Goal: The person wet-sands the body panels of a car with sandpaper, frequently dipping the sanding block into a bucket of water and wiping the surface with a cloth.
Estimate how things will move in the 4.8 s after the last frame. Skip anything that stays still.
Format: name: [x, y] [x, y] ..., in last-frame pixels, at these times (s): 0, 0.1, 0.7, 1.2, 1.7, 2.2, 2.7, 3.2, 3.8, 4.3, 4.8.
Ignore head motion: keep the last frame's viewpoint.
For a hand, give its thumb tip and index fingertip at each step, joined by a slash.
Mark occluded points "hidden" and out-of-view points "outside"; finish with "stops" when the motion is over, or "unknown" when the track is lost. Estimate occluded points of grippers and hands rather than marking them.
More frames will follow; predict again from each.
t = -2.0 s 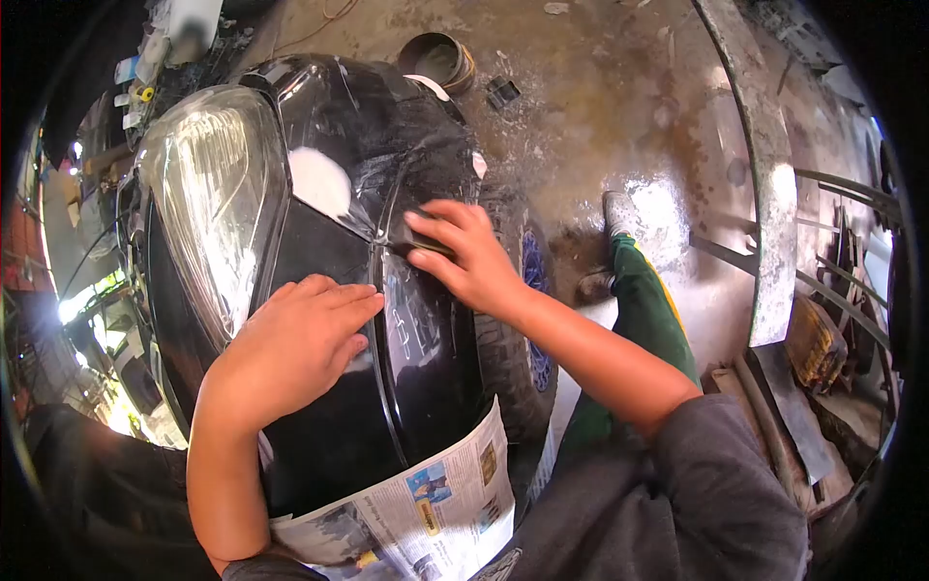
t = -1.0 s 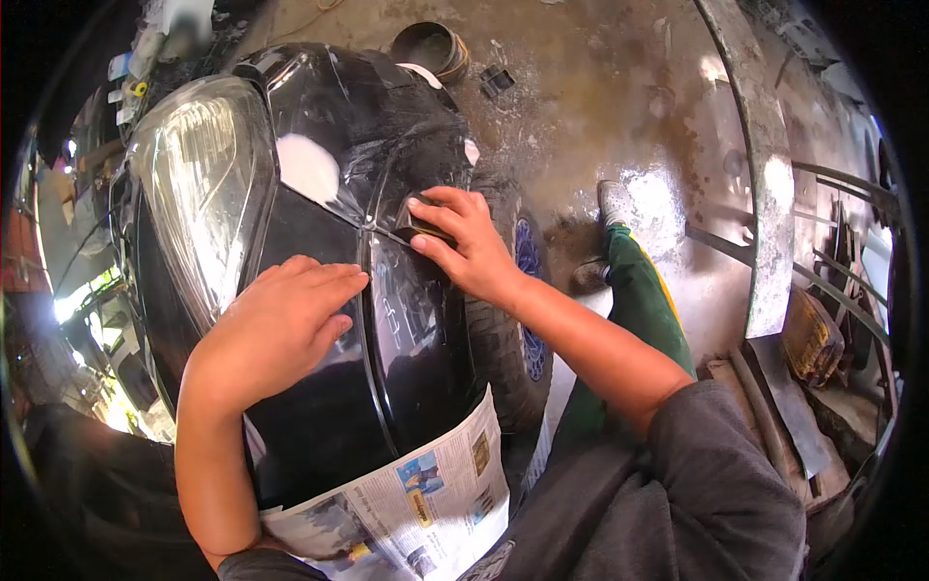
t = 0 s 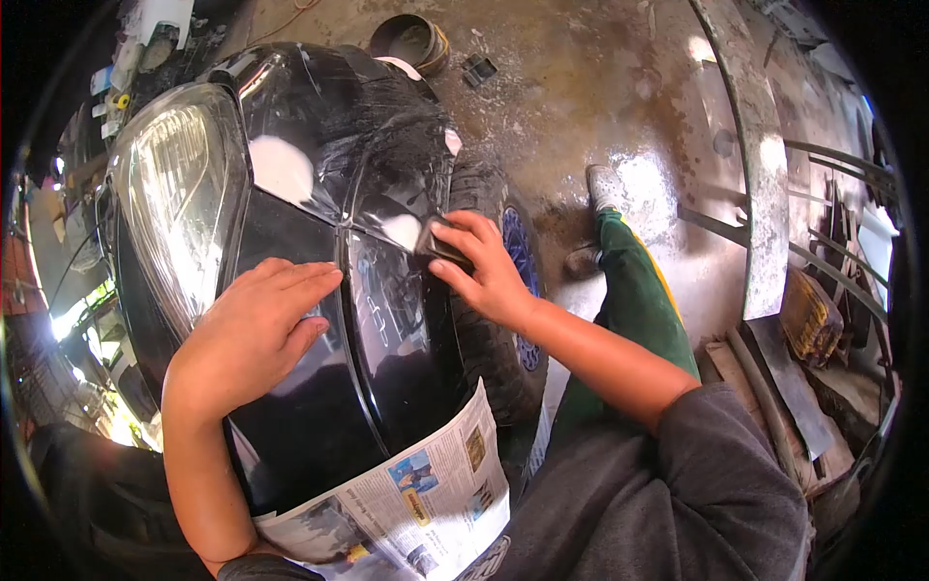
black sanding block with sandpaper: [443, 245] [452, 249] [435, 217] [452, 249] [440, 215] [385, 189] [393, 188] [542, 192] [635, 52] [579, 47] [575, 66]
round water bucket: [409, 44] [409, 44] [409, 44] [409, 44] [409, 44] [409, 44] [409, 44] [409, 44] [409, 44] [409, 44] [445, 35]
left hand: [313, 329]/[335, 274] [312, 329]/[334, 274] [317, 329]/[338, 275] [315, 332]/[338, 274] [317, 330]/[339, 275] [318, 334]/[341, 276] [321, 328]/[341, 268] [443, 277]/[418, 207] [460, 147]/[450, 122] [446, 39]/[427, 37] [478, 34]/[470, 43]
right hand: [435, 267]/[436, 228] [440, 274]/[441, 235] [426, 232]/[430, 198] [439, 267]/[440, 229] [426, 229]/[433, 196] [375, 210]/[375, 175] [379, 210]/[380, 175] [533, 194]/[542, 174] [624, 34]/[628, 46] [580, 34]/[575, 42] [579, 54]/[572, 61]

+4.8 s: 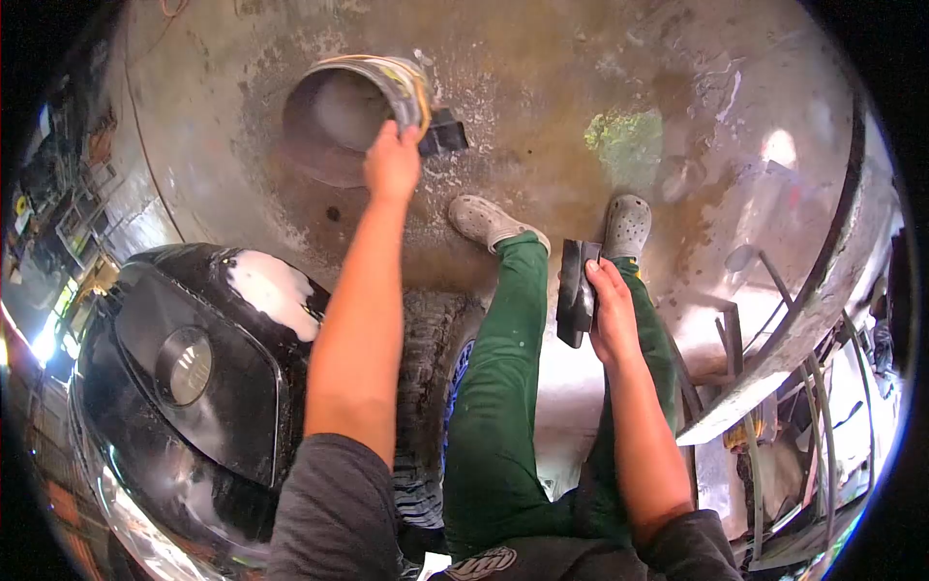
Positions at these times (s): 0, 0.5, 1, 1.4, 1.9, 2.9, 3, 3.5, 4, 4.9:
black sanding block with sandpaper: [576, 292] [588, 289] [479, 432] [410, 505] [381, 513] [394, 531] [399, 547] [400, 538] [398, 524] [401, 525]
round water bucket: [354, 119] [445, 142] stops
left hand: [415, 127]/[401, 136] [490, 133]/[502, 138] [524, 386]/[527, 382] outside outside outside outside outside stops
right hand: [594, 261]/[578, 262] [604, 257]/[585, 258] [499, 307]/[516, 278] [394, 514]/[401, 479] [378, 522]/[381, 502] [391, 538]/[390, 526] [398, 555]/[393, 545] [398, 548]/[398, 535] [391, 534]/[395, 517] [395, 533]/[397, 515]

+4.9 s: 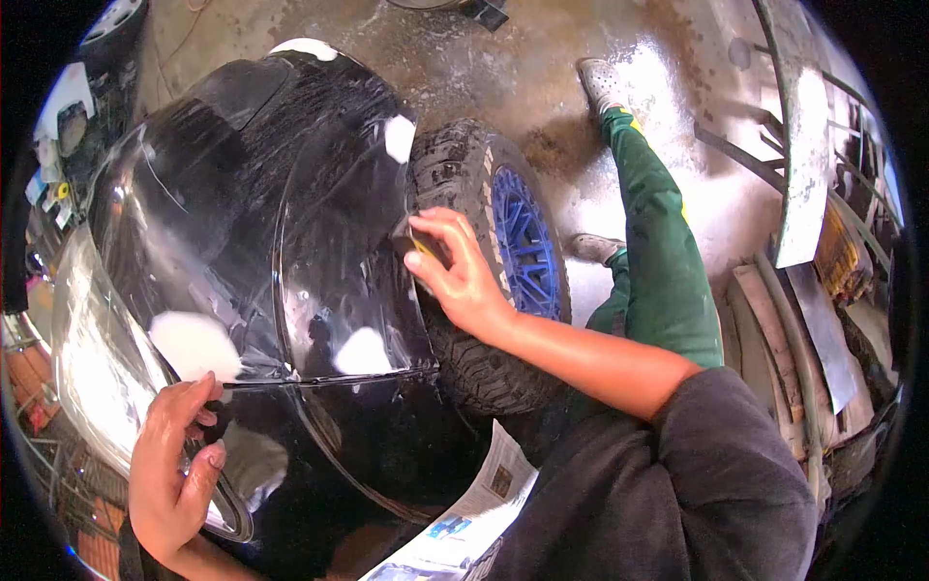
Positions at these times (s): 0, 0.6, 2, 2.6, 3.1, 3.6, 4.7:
black sanding block with sandpaper: [421, 244] [434, 279] hidden hidden hidden [363, 132] [397, 146]
left hand: [221, 457]/[206, 380] [220, 455]/[203, 379] [206, 444]/[195, 371] [200, 434]/[204, 373] [191, 458]/[193, 379] [199, 454]/[201, 375] [197, 442]/[197, 363]
right hand: [411, 260]/[414, 224] [422, 296]/[425, 260] [486, 349]/[412, 294] [382, 99]/[395, 90] [372, 104]/[385, 85] [368, 152]/[368, 124] [395, 157]/[405, 142]

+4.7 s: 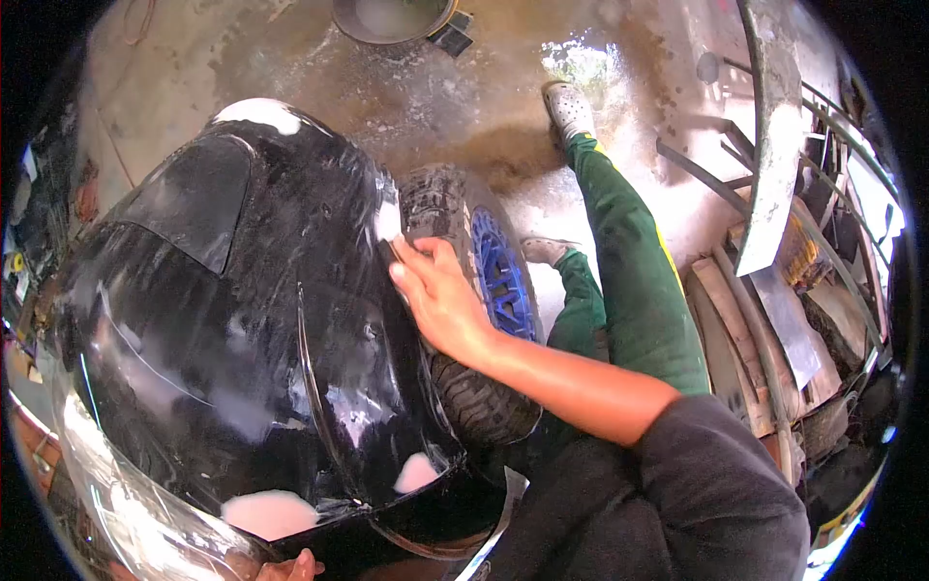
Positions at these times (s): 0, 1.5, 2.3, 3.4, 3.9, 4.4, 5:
black sanding block with sandpaper: [395, 254] [398, 211] [417, 282] [610, 235] [615, 246] [616, 244] [637, 238]
left hand: outside/[305, 545] outside/[300, 546] outside/[295, 543] [438, 288]/[403, 229] [428, 228]/[400, 179] [432, 260]/[399, 203] [394, 161]/[361, 134]
right hand: [398, 272]/[400, 243] [382, 163]/[390, 163] [408, 291]/[408, 264] [612, 203]/[593, 186] [617, 219]/[602, 204] [620, 214]/[603, 195] [642, 210]/[625, 192]

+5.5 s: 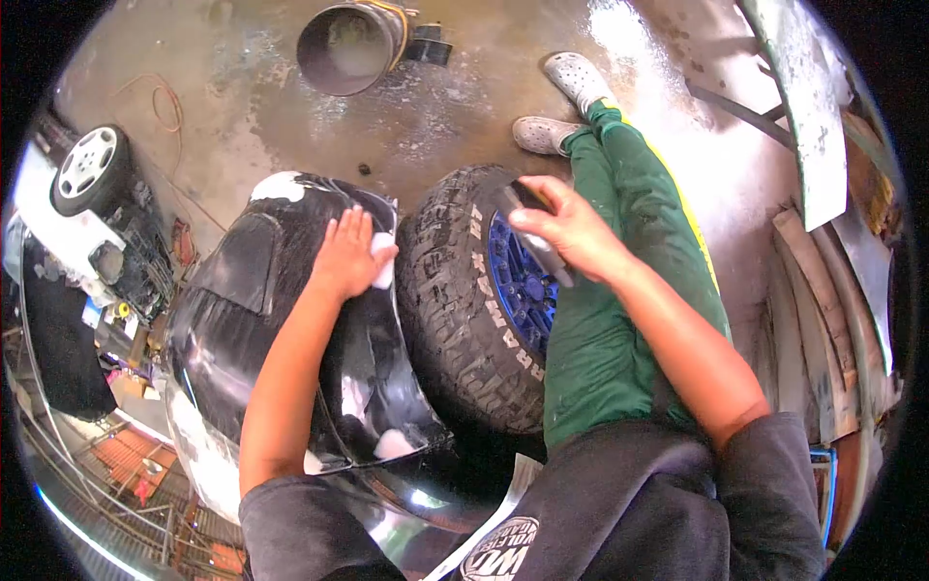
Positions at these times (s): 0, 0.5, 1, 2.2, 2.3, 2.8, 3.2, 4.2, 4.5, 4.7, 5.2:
black sanding block with sandpaper: [534, 232] [382, 306] [349, 286] [325, 263] [300, 254] [281, 75] [185, 111] hidden hidden hidden [154, 105]
left hand: [391, 249]/[363, 214] [329, 417]/[305, 366] [303, 481]/[277, 436] [268, 457]/[238, 427] [258, 456]/[230, 428] [221, 425]/[212, 381] [361, 210]/[421, 204] [339, 89]/[343, 101] [338, 90]/[342, 104] [342, 93]/[342, 109] [344, 89]/[345, 101]
right hand: [513, 215]/[518, 182] [384, 320]/[373, 291] [362, 305]/[346, 281] [307, 277]/[317, 228] [266, 270]/[291, 201] [239, 55]/[273, 67] [165, 109]/[196, 107] [328, 58]/[348, 51] [350, 59]/[356, 54] [364, 65]/[369, 63] [223, 94]/[221, 92]

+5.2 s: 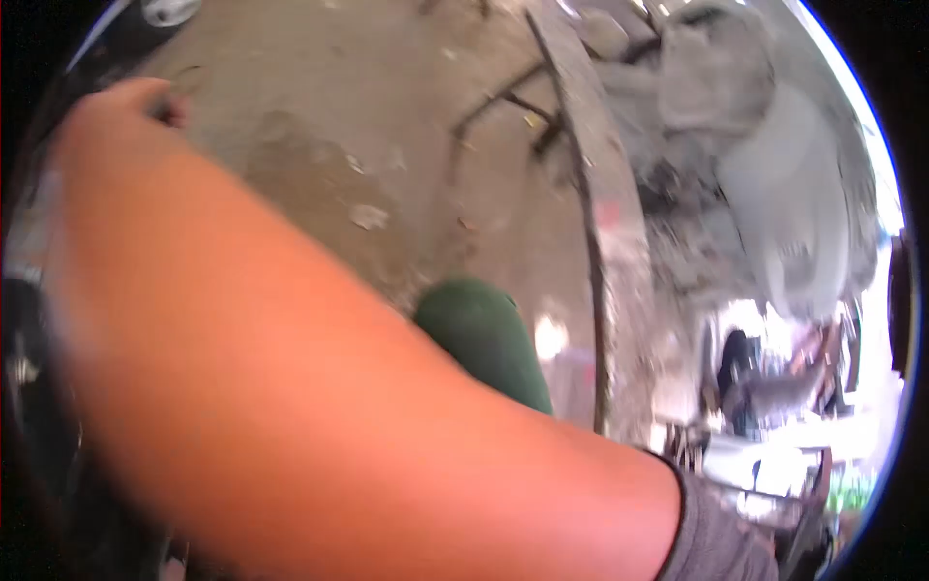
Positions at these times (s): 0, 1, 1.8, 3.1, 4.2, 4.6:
black sanding block with sandpaper: [165, 109] hidden [139, 424] [134, 423] [129, 406] [119, 412]
round water bucket: [264, 345] [260, 366] stops
left hand: [220, 345]/[208, 349] [212, 385]/[216, 386] stops
right hand: [171, 222]/[174, 212] [248, 364]/[261, 354] [138, 445]/[137, 411] [132, 450]/[125, 406] [126, 418]/[125, 388] [118, 432]/[113, 394]

